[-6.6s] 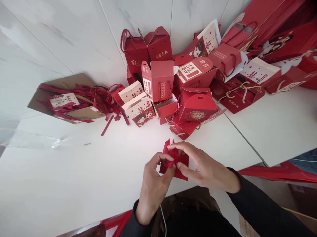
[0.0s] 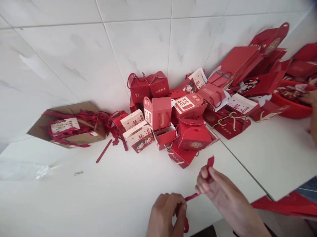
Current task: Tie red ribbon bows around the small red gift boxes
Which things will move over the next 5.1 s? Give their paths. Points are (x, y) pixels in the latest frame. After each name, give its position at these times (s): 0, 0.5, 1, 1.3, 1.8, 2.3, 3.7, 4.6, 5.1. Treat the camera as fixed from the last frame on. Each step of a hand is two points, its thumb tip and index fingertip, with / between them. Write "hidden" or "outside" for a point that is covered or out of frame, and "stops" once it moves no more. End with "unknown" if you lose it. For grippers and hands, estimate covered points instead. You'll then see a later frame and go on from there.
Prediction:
small red gift box with cord handles: (193, 135) (193, 134) (166, 180) (158, 198) (159, 199) (160, 198) (160, 199) (160, 199) (158, 210)
red satin ribbon: (193, 196) (221, 185) (191, 193) (193, 192) (190, 195) (169, 195) (183, 194) (177, 206) (171, 209)
right hand: (209, 166)/(202, 179) (259, 163)/(247, 167) (194, 181)/(186, 189) (176, 192)/(171, 198) (170, 200)/(183, 220) (166, 194)/(179, 208) (169, 193)/(171, 196) (167, 190)/(166, 194) (155, 199)/(158, 200)

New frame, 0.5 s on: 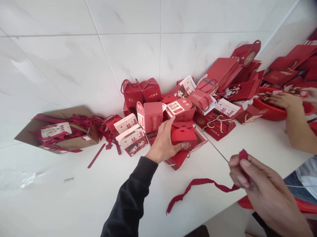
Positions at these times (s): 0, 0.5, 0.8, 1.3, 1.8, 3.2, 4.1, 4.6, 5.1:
small red gift box with cord handles: (183, 136) (157, 180) (150, 199) (151, 200) (152, 199) (151, 201) (152, 200) (149, 210) (149, 209)
red satin ribbon: (208, 182) (181, 192) (183, 191) (180, 194) (160, 196) (174, 194) (168, 206) (162, 209) (150, 203)
left hand: (182, 143)/(176, 117) (166, 199)/(144, 181) (153, 222)/(139, 204) (148, 209)/(151, 195) (149, 204)/(151, 194) (145, 206)/(149, 191) (150, 201)/(153, 195) (142, 203)/(145, 201) (141, 215)/(132, 201)
right hand: (236, 159)/(228, 164) (182, 180)/(176, 188) (166, 192)/(163, 199) (161, 200)/(173, 218) (157, 194)/(169, 207) (160, 193)/(162, 197) (158, 191)/(158, 195) (146, 199)/(149, 200) (146, 201)/(147, 204)

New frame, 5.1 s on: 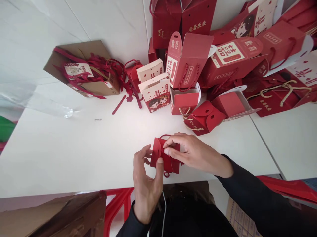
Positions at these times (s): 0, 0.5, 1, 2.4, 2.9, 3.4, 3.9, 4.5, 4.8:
small red gift box with cord handles: (166, 156) (168, 156) (168, 156) (171, 156) (173, 152) (175, 153) (175, 153) (182, 154) (188, 156)
red satin ribbon: (168, 152) (164, 153) (163, 151) (163, 152) (144, 149) (164, 144) (178, 152) (190, 147) (190, 146)
left hand: (158, 158)/(151, 146) (152, 157)/(150, 150) (153, 157)/(150, 150) (155, 151)/(157, 153) (121, 147)/(123, 152) (143, 155)/(151, 156) (154, 142)/(157, 148) (168, 145)/(170, 144) (187, 155)/(188, 155)
right hand: (166, 150)/(166, 152) (159, 154)/(162, 155) (158, 151)/(162, 157) (160, 151)/(164, 157) (171, 160)/(166, 142) (194, 156)/(196, 146) (199, 160)/(200, 164) (219, 151)/(215, 156) (197, 150)/(198, 149)

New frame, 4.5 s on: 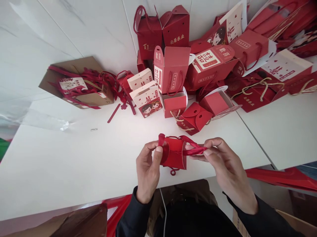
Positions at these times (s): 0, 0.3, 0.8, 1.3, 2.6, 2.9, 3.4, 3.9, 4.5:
small red gift box with cord handles: (173, 153) (180, 155) (182, 155) (183, 154) (182, 155) (184, 155) stops
red satin ribbon: (181, 146) (181, 146) (174, 147) (170, 147) (182, 154) (184, 152) (177, 143) (181, 150) (185, 147)
left hand: (161, 146)/(163, 146) (179, 154)/(180, 154) (178, 146)/(186, 153) (176, 149)/(180, 144) (163, 161)/(167, 165) (167, 157)/(176, 153) (181, 158)/(187, 160) (180, 159)/(184, 165) (184, 154)/(187, 155)
right hand: (205, 147)/(203, 152) (185, 148)/(186, 147) (186, 148)/(183, 149) (181, 145)/(178, 148) (204, 143)/(216, 152) (206, 135)/(205, 139) (190, 153)/(182, 148) (189, 153)/(184, 154) (196, 145)/(191, 143)

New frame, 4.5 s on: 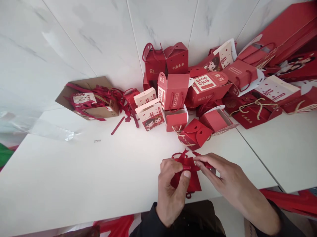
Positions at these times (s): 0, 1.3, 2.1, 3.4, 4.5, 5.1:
small red gift box with cord handles: (186, 175) (186, 174) (187, 169) stops
red satin ribbon: (187, 164) (190, 165) (186, 159) (186, 165) (184, 158) (187, 162)
left hand: (187, 171)/(190, 173) (188, 170)/(193, 168) (180, 172)/(181, 161) (179, 168)/(179, 152) (183, 161)/(183, 157) (190, 163)/(192, 168)
right hand: (199, 162)/(193, 160) (198, 166)/(188, 163) (210, 156)/(211, 152) (203, 167)/(200, 162) (195, 165)/(189, 168) (193, 161)/(184, 155)

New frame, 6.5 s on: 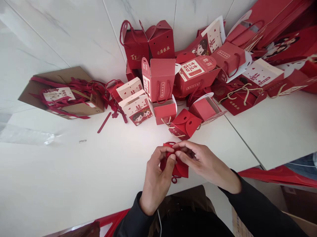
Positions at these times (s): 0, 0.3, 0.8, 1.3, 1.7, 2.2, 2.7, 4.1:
red satin ribbon: (173, 152) (174, 153) (173, 155) (175, 156) (175, 154) (177, 157) (178, 156) (177, 154)
left hand: (174, 154)/(174, 151) (173, 153)/(176, 147) (170, 150)/(176, 149) (173, 159)/(175, 149) (170, 159)/(173, 154) (171, 160)/(175, 157) (173, 161)/(177, 157) (170, 161)/(172, 165)
right hand: (176, 151)/(173, 150) (176, 149)/(174, 152) (179, 160)/(177, 162) (179, 160)/(173, 147) (178, 156)/(173, 152) (180, 154)/(176, 157) (181, 152)/(177, 154) (183, 151)/(183, 154)

